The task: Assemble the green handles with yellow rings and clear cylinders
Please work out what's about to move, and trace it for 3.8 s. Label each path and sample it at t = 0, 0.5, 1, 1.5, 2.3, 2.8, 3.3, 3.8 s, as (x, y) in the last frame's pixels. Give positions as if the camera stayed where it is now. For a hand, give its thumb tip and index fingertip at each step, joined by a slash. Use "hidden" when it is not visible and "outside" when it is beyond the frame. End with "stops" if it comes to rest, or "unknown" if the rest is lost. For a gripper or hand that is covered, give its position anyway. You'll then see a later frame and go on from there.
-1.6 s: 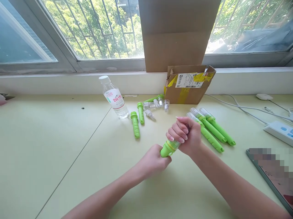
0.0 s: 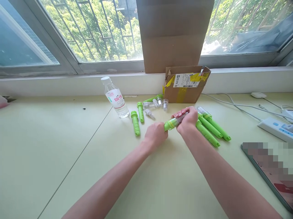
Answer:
green handle with clear cylinder top: (169, 125) (152, 126) (153, 127) stops
yellow plastic rings: hidden (191, 137) (190, 137) (191, 138) (190, 135) (189, 133) (190, 135) (195, 128)
left hand: (164, 131)/(164, 132) (161, 128)/(156, 131) (161, 129)/(156, 133) stops

